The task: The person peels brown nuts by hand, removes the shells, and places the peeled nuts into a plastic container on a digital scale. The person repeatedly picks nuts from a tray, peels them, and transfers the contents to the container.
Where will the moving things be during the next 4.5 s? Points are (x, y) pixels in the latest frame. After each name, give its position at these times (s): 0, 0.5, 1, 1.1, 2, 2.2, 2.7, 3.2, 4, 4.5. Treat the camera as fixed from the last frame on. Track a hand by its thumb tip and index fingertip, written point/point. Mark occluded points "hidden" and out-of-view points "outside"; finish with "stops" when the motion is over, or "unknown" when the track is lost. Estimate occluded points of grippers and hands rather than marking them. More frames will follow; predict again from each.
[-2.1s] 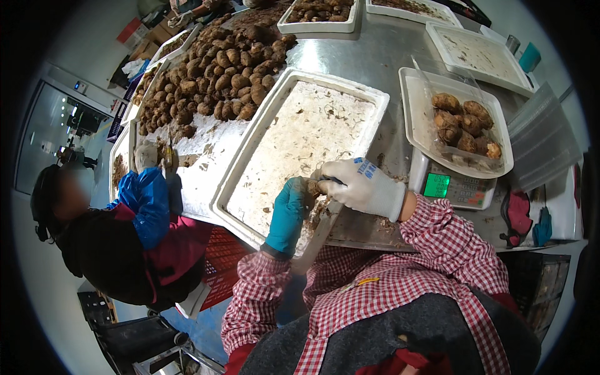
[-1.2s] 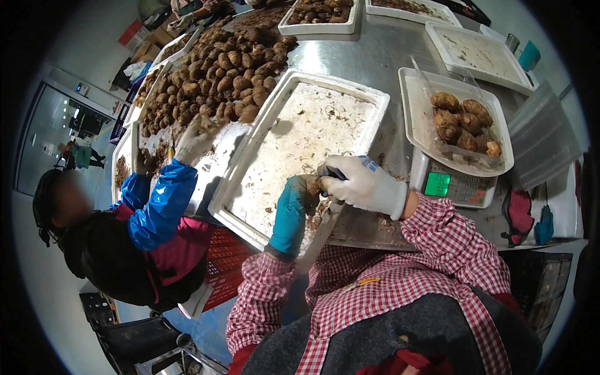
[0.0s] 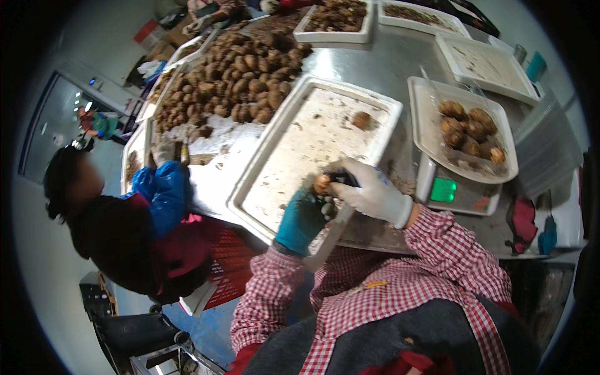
brown taro with a pale tip: (323, 185) (324, 189) (325, 184) (325, 182) (337, 178) (340, 179) (357, 189) (340, 181) (364, 184) (371, 183)
left hand: (313, 180)/(332, 182) (322, 187)/(322, 179) (325, 181)/(326, 173) (326, 181)/(327, 172) (332, 175)/(339, 172) (335, 173)/(345, 178) (361, 184)/(363, 188) (330, 170)/(342, 161) (359, 182)/(362, 174) (358, 173)/(371, 169)
right hand: (336, 184)/(334, 171) (330, 167)/(330, 172) (341, 178)/(338, 177) (342, 179)/(337, 179) (370, 170)/(365, 168) (379, 170)/(367, 165) (390, 180)/(381, 173) (398, 199)/(391, 191) (385, 214)/(388, 211) (467, 198)/(457, 184)

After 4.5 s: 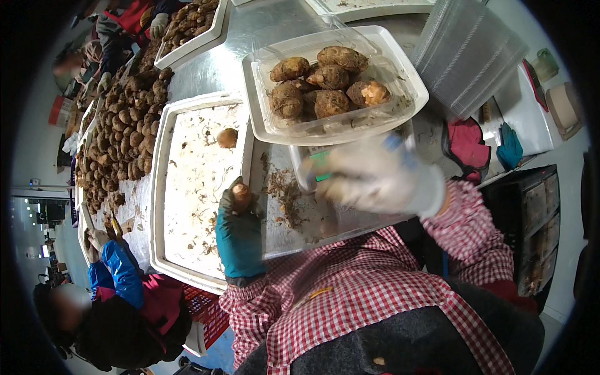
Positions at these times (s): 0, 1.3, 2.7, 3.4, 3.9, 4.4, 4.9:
brown taro with a pale tip: (241, 196) (229, 201) (225, 156) (229, 111) (281, 95) (305, 87) (305, 87)
rough brown taro: (286, 101) hidden (326, 24) (293, 97) (310, 42) (412, 37) (356, 13)
left hand: (221, 195)/(237, 181) (210, 198)/(231, 182) (218, 159)/(215, 137) (228, 109)/(223, 91) (286, 100)/(279, 76) (231, 86)/(224, 55) (159, 121)/(175, 79)
right hand: (325, 183)/(308, 167) (306, 102)/(314, 90) (325, 4)/(326, 1) (291, 68)/(309, 62) (328, 18)/(324, 22) (417, 46)/(398, 22) (341, 38)/(323, 7)

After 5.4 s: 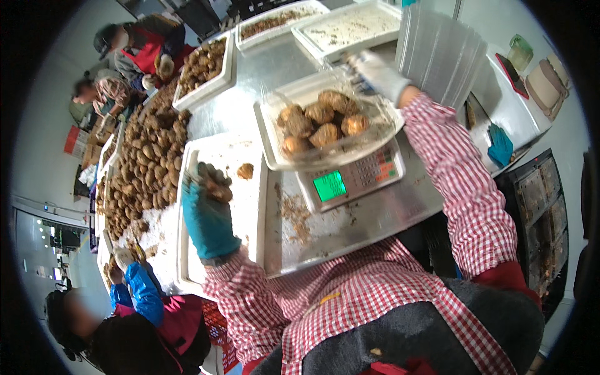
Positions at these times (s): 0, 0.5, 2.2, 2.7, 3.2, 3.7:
clear plastic clamshell container: (323, 125) (330, 123) (543, 299) (545, 287) hidden hidden
left hand: (196, 177)/(205, 161) (270, 136)/(264, 124) (369, 143)/(378, 137) (380, 154)/(377, 154) (393, 304)/(431, 313) (287, 296)/(255, 289)
right hand: (349, 57)/(349, 63) (375, 109)/(353, 94) (543, 310)/(546, 301) (541, 298)/(544, 303) (510, 68)/(505, 46) (455, 36)/(450, 24)

